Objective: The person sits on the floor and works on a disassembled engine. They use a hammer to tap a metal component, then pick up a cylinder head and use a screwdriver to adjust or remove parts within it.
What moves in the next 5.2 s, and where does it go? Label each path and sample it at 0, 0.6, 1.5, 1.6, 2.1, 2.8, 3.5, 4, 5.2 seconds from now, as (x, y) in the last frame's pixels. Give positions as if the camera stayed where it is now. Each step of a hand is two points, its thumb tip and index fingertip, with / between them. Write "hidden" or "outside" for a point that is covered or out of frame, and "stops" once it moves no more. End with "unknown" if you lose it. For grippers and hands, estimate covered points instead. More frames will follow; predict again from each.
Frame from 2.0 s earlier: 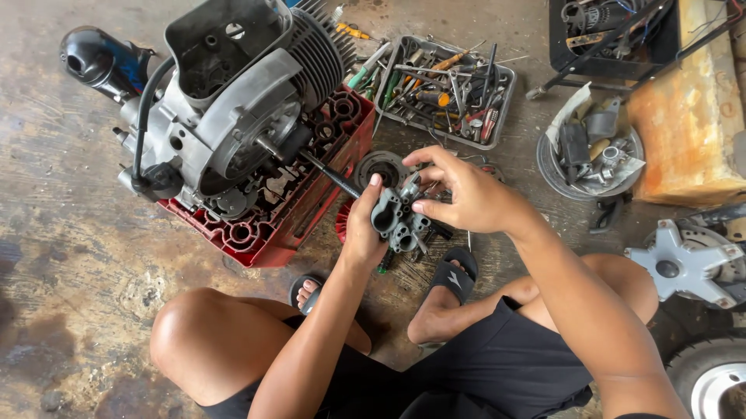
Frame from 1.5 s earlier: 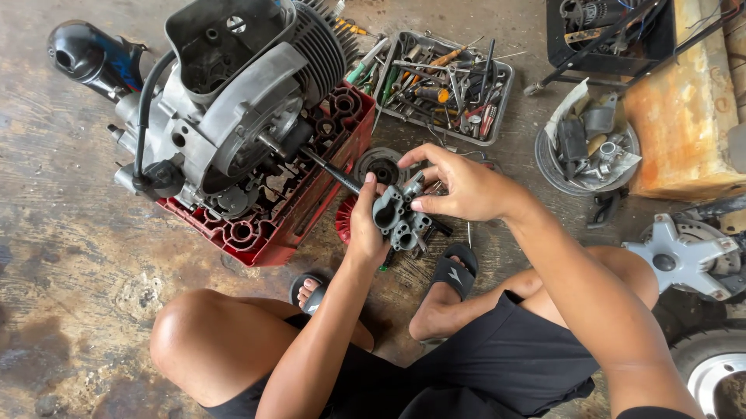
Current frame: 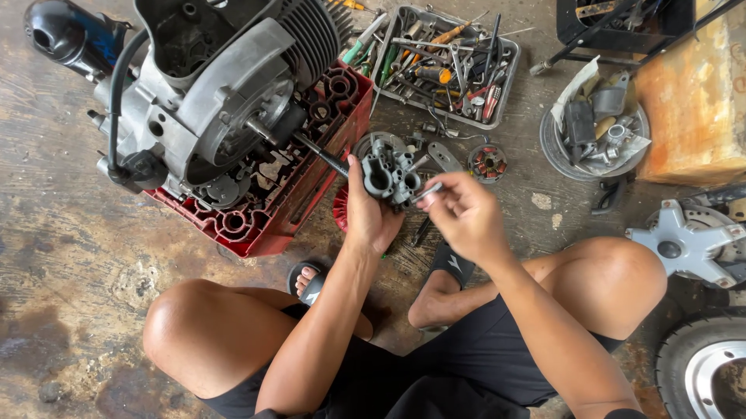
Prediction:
grey metal carburetor body: (390, 177) (393, 190) (394, 191) (392, 192) (390, 185) (391, 186) (393, 186) (378, 178) (381, 180)
small silver metal pin: (430, 191) (422, 217) hidden hidden hidden hidden hidden hidden hidden
small dark metal screw: hidden hidden (406, 171) (403, 172) (405, 176) (405, 178) (424, 170) (420, 196) hidden
left hand: (346, 150)/(387, 149) (360, 157)/(393, 160) (363, 162)/(387, 169) (358, 165)/(384, 168) (364, 150)/(368, 155) (359, 161)/(378, 156) (358, 161)/(378, 164) (343, 154)/(363, 159) (346, 157)/(366, 165)
right hand: (429, 200)/(424, 187) (406, 208)/(412, 201) (413, 182)/(410, 168) (411, 183)/(408, 172) (405, 189)/(404, 176) (404, 191)/(405, 175) (424, 185)/(423, 166) (419, 190)/(422, 187) (414, 199)/(424, 208)

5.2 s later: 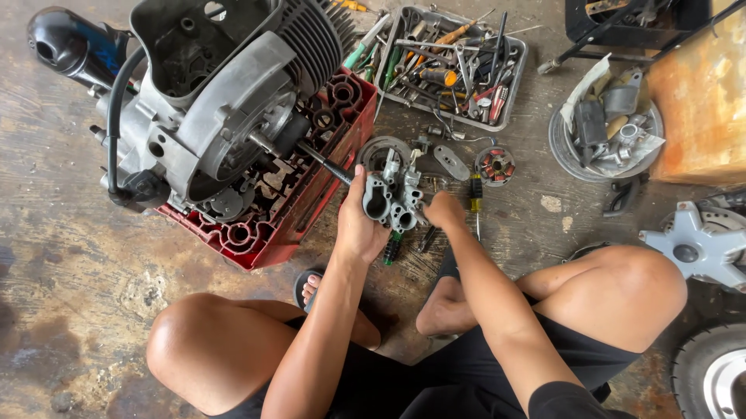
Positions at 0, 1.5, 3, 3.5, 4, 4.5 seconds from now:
grey metal carburetor body: (393, 196) (417, 199) (403, 181) (415, 176) (450, 142) (477, 107)
long screwdriver with worn grey and yellow handle: (499, 36) (499, 36) (499, 36) (499, 36) (501, 52) (502, 66)
left hand: (356, 173)/(377, 180) (388, 169)/(408, 181) (369, 157)/(394, 160) (385, 152)/(407, 156) (425, 118)/(446, 125) (453, 94)/(477, 91)
right hand: (425, 206)/(435, 215) (440, 153)/(434, 154) (472, 142)/(469, 141) (475, 142)/(470, 139) (497, 81)/(499, 74) (500, 74)/(507, 66)

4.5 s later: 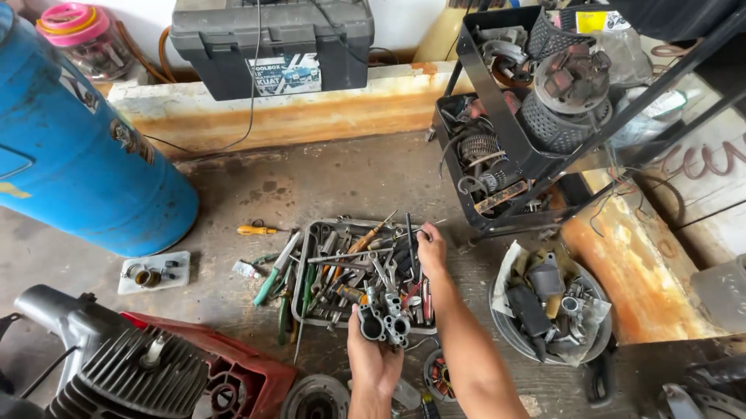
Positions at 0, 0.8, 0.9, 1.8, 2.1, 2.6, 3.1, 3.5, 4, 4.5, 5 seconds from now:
grey metal carburetor body: (385, 319) (388, 344) (378, 355) outside outside outside outside outside outside outside outside
long screwdriver with worn grey and yellow handle: (417, 230) (457, 309) (447, 305) outside outside outside hidden outside hidden hidden hidden
left hand: (355, 309)/(381, 300) (355, 332)/(382, 325) (345, 341)/(373, 331) outside outside outside outside outside outside outside outside
right hand: (419, 234)/(424, 224) (454, 298)/(457, 291) (447, 297)/(448, 288) outside outside outside outside outside outside outside outside

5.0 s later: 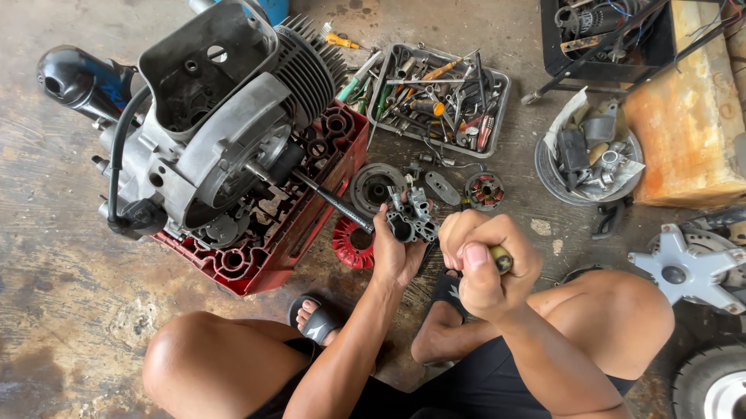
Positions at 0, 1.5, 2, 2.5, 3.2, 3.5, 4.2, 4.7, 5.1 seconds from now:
long screwdriver with worn grey and yellow handle: (469, 244) (461, 209) (458, 211) (459, 209) (459, 199) stops
left hand: (382, 203)/(406, 193) (389, 209)/(410, 204) (391, 207)/(417, 206) stops
right hand: (468, 244)/(459, 259) (441, 208)/(466, 184) (434, 221)/(441, 200) (427, 216)/(440, 216) (441, 210)/(440, 210) (434, 209)/(439, 212) (435, 213)/(439, 212) (441, 214)/(438, 216) (437, 216)/(441, 202)

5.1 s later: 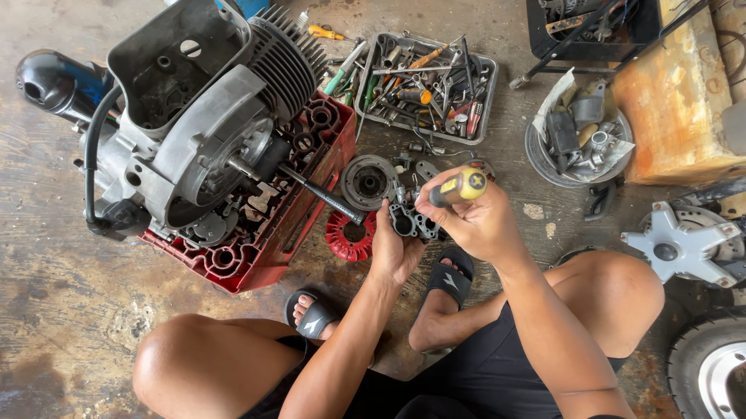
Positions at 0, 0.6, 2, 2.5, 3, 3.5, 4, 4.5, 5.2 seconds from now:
grey metal carburetor body: (413, 216) (413, 216) (413, 216) (414, 216) (414, 216) (414, 215) (414, 215) (411, 211) (387, 204)
long screwdriver with worn grey and yellow handle: (446, 193) (444, 194) (442, 199) (441, 192) (445, 189) (450, 188) (453, 190) (511, 148) (443, 195)
left hand: (383, 196)/(410, 195) (383, 197)/(408, 195) (384, 197)/(411, 195) (384, 197)/(410, 194) (383, 197)/(411, 195) (383, 196)/(410, 194) (384, 196)/(410, 195) (381, 193)/(410, 191) (357, 185)/(384, 180)
right hand: (424, 208)/(427, 193) (424, 200)/(429, 205) (423, 202)/(428, 202) (427, 201)/(427, 198) (427, 202)/(429, 199) (428, 201)/(430, 196) (427, 205)/(435, 199) (489, 162)/(472, 156) (438, 201)/(439, 198)

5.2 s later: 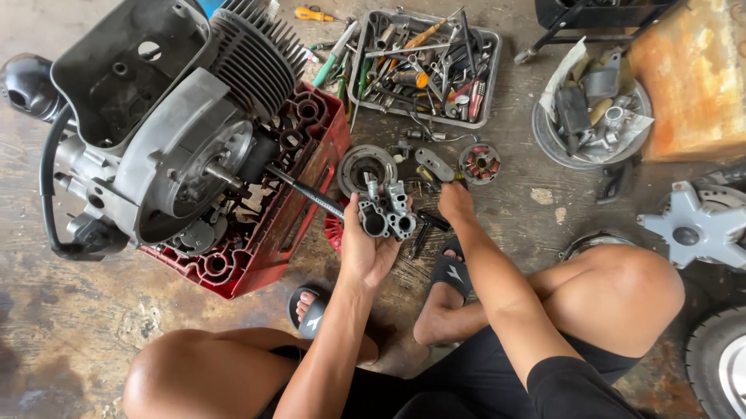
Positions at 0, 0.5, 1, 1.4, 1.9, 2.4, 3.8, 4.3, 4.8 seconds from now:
grey metal carburetor body: (386, 211) (389, 213) (395, 210) (398, 205) (399, 196) (376, 222) (371, 219) (381, 214) (381, 207)
short black and yellow screwdriver: (472, 208) (472, 208) (472, 208) (472, 208) (472, 208) (472, 208) (464, 194) (461, 186) (469, 176)
left hand: (352, 193)/(382, 185) (356, 193)/(386, 188) (362, 193)/(391, 186) (362, 189)/(383, 177) (428, 210)/(400, 176) (343, 201)/(362, 194) (334, 196)/(372, 185) (345, 192)/(380, 182) (344, 190)/(376, 180)
right hand: (444, 194)/(445, 190) (455, 186)/(460, 180) (449, 188)/(453, 186) (466, 167)/(433, 165) (422, 185)/(404, 186) (429, 204)/(426, 196) (455, 188)/(457, 187) (444, 184)/(456, 187) (448, 176)/(459, 179)

